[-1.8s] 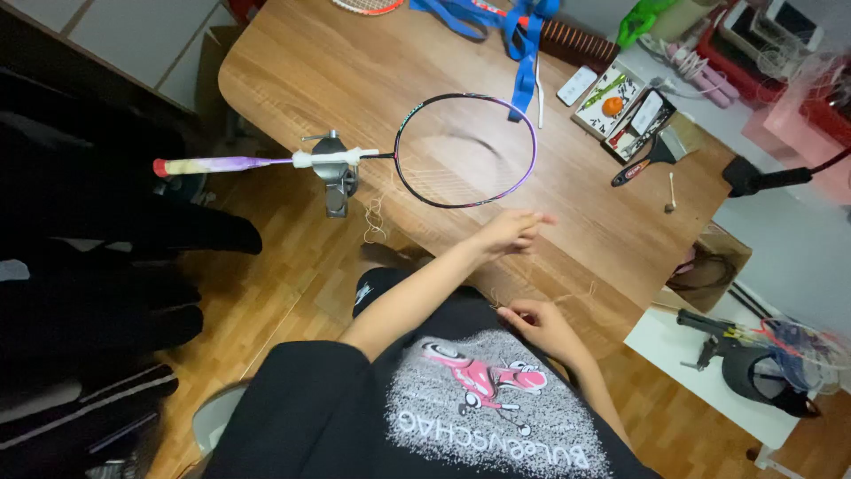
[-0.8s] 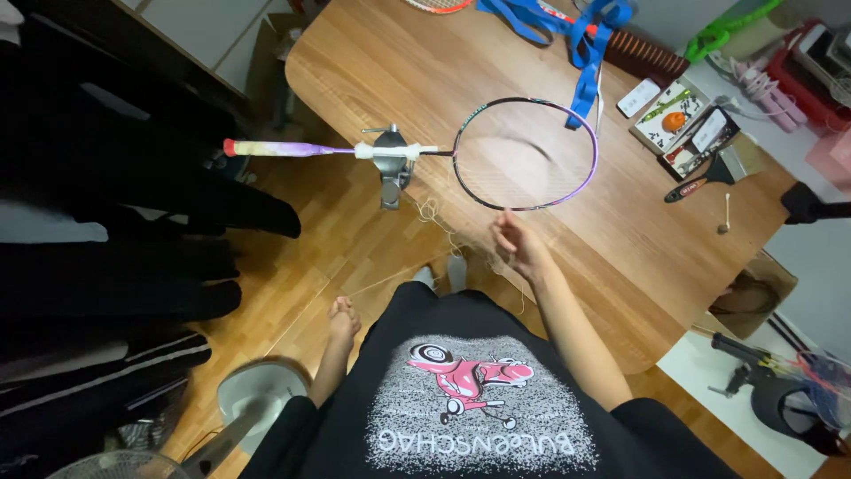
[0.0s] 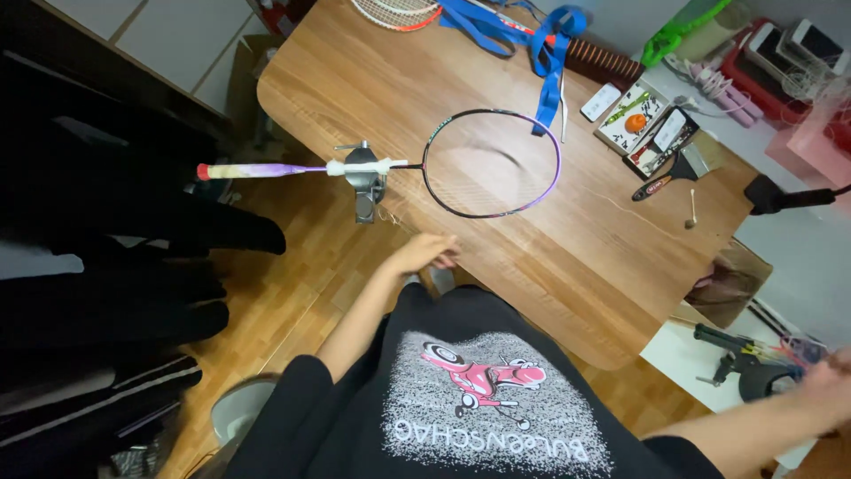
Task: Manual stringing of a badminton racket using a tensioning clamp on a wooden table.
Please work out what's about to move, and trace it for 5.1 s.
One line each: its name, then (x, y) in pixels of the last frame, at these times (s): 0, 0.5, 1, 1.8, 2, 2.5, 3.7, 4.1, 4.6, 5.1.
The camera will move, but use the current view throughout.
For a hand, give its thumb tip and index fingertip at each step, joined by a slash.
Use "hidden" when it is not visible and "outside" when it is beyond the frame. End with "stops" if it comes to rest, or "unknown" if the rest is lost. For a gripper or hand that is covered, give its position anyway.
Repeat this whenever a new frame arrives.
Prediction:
thin white racket string: (572, 293) (558, 263) (530, 256) (448, 272) (437, 280) (447, 254) (503, 251) (477, 214) (465, 202) (491, 230)
left hand: (452, 238)/(459, 251) (549, 262)/(558, 264) (518, 272)/(524, 281) (250, 230)/(252, 226) (231, 243)/(244, 241) (440, 270)/(453, 256) (391, 299)/(393, 295) (472, 222)/(489, 209) (454, 206)/(464, 224) (486, 239)/(498, 249)
right hand: (848, 336)/outside (568, 267)/(576, 269) (569, 221)/(553, 235) (782, 333)/(774, 348) (751, 335)/(744, 336) (477, 233)/(455, 243) (619, 186)/(598, 207) (474, 225)/(464, 235) (474, 210)/(467, 187) (511, 203)/(502, 221)

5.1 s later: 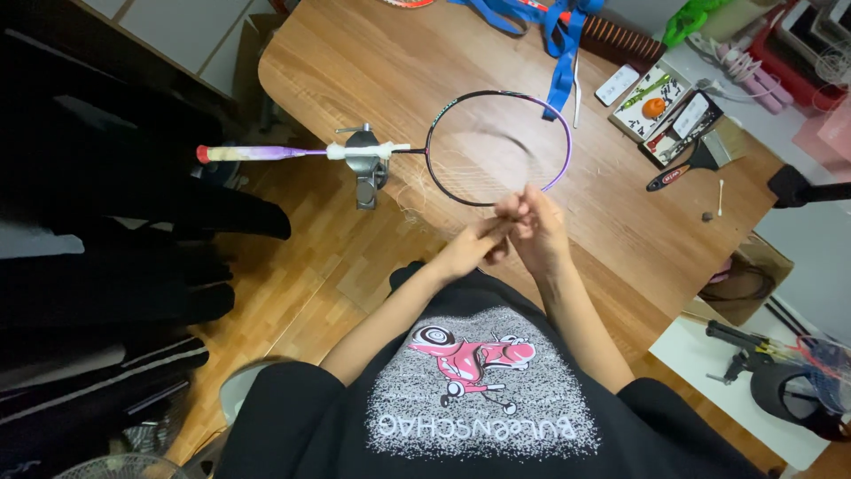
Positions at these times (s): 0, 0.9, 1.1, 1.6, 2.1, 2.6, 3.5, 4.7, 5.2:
thin white racket string: (512, 217) (532, 264) (525, 258) (508, 252) (465, 249) (518, 241) (563, 242) (542, 248) (497, 240)
left hand: (505, 226)/(517, 236) (531, 231)/(539, 232) (520, 267)/(519, 278) (457, 297)/(456, 309) (314, 322)/(311, 325) (426, 281)/(428, 262) (538, 270)/(555, 277) (535, 255)/(539, 267) (430, 285)/(429, 296)
right hand: (534, 190)/(525, 209) (483, 301)/(490, 307) (511, 277)/(505, 277) (580, 204)/(576, 222) (574, 214)/(563, 228) (647, 183)/(639, 197) (556, 257)/(548, 260) (493, 297)/(490, 297) (587, 190)/(584, 209)

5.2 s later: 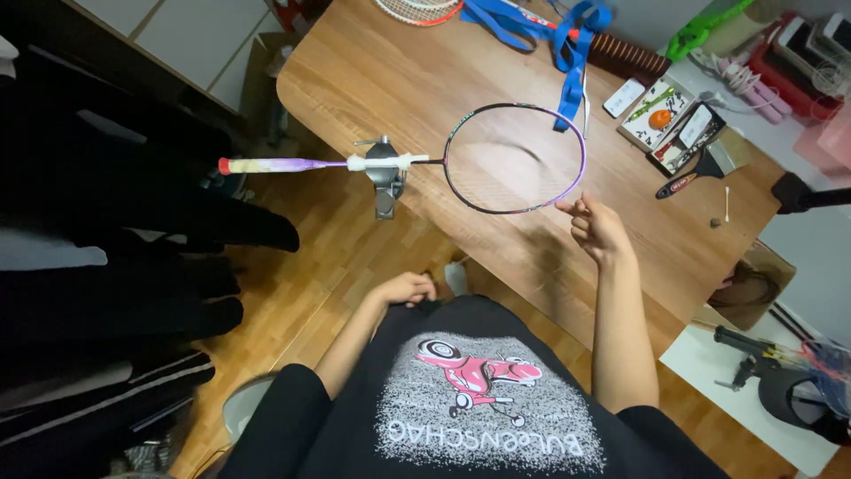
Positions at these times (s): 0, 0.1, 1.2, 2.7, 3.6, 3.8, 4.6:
thin white racket string: (499, 242) (479, 241) (477, 264) (558, 258) (507, 275) (499, 274) (556, 246)
left hand: (432, 288)/(432, 300) (399, 291)/(399, 299) (295, 320)/(302, 311) (561, 320)/(567, 321) (343, 271)/(344, 275) (461, 252)/(459, 250) (452, 278)/(451, 286)
right hand: (586, 191)/(583, 209) (569, 190)/(567, 211) (642, 182)/(631, 196) (577, 241)/(563, 250) (688, 261)/(678, 270) (544, 293)/(544, 304) (685, 205)/(674, 224)

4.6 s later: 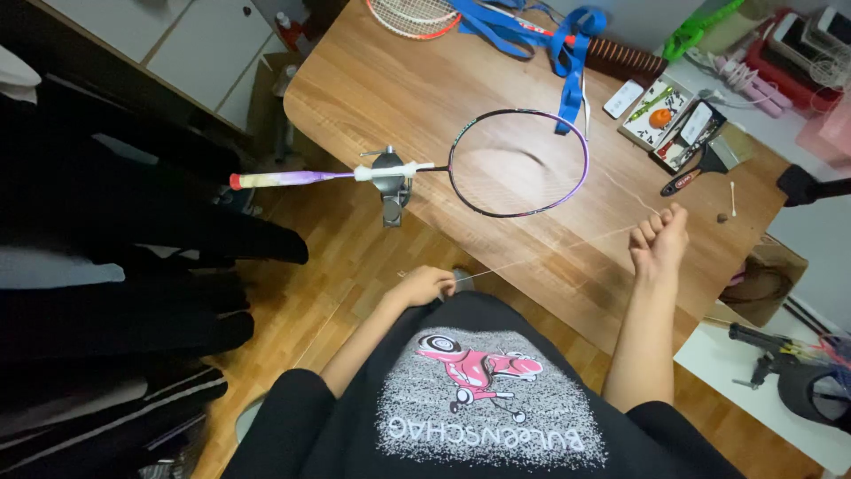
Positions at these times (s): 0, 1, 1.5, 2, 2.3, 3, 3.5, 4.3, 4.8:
thin white racket string: (552, 247) (615, 236) (604, 228) (615, 233) (608, 234) (608, 239) (610, 234) (606, 229) (591, 199)
left hand: (451, 284)/(450, 293) (606, 205)/(612, 213) (610, 209)/(615, 214) (603, 197)/(608, 203) (605, 193)/(613, 202) (616, 188)/(615, 194) (609, 189)/(605, 200) (610, 190)/(607, 201) (584, 219)/(580, 220)
right hand: (676, 200)/(668, 220) (690, 264)/(674, 271) (633, 177)/(624, 183) (638, 173)/(637, 164) (632, 179)/(630, 173) (627, 191)/(624, 191) (616, 159)/(618, 160) (614, 155)/(614, 152) (614, 141)/(608, 139)

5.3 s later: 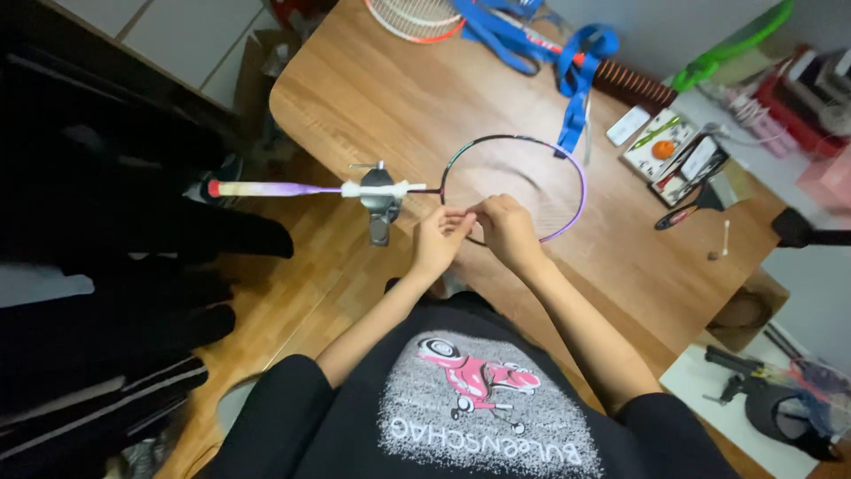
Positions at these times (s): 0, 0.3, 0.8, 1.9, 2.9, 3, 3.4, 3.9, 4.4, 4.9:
thin white racket string: (476, 214) (430, 220) (433, 212) (440, 206) (441, 201) (441, 202) (442, 202) (436, 199) (403, 216) (327, 253)
left hand: (472, 223)/(470, 219) (428, 221)/(434, 218) (414, 207)/(425, 207) (422, 209)/(430, 198) (430, 209)/(438, 200) (431, 209)/(439, 200) (427, 208)/(433, 199) (432, 198)/(435, 199) (362, 205)/(364, 208) (244, 243)/(240, 240)
right hand: (478, 215)/(476, 212) (435, 224)/(435, 219) (438, 203)/(439, 199) (443, 194)/(447, 196) (447, 194)/(451, 196) (444, 195)/(449, 196) (445, 191)/(448, 191) (438, 196)/(443, 196) (423, 220)/(416, 221) (400, 232)/(392, 236)

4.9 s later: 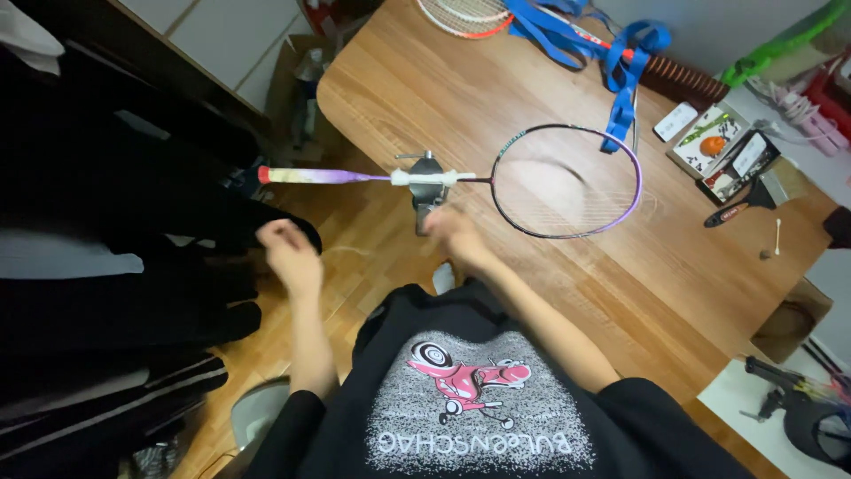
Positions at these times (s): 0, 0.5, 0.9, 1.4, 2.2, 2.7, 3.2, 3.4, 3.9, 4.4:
thin white racket string: (366, 242) (421, 211) (421, 225) (412, 225) (455, 225) (445, 237) (445, 232) (443, 231) (435, 219) (458, 243)
left hand: (289, 229)/(285, 225) (398, 207)/(405, 231) (398, 216)/(406, 237) (394, 213)/(395, 205) (441, 224)/(446, 220) (438, 238)/(449, 241) (412, 253)/(424, 254) (432, 244)/(437, 240) (419, 210)/(426, 222) (447, 251)/(445, 264)
right hand: (436, 225)/(428, 228) (440, 217)/(431, 219) (462, 202)/(461, 209) (413, 267)/(406, 260) (462, 224)/(465, 237) (436, 264)/(439, 275) (467, 203)/(466, 213) (456, 236)/(451, 233) (443, 227)/(437, 222) (468, 216)/(471, 217)

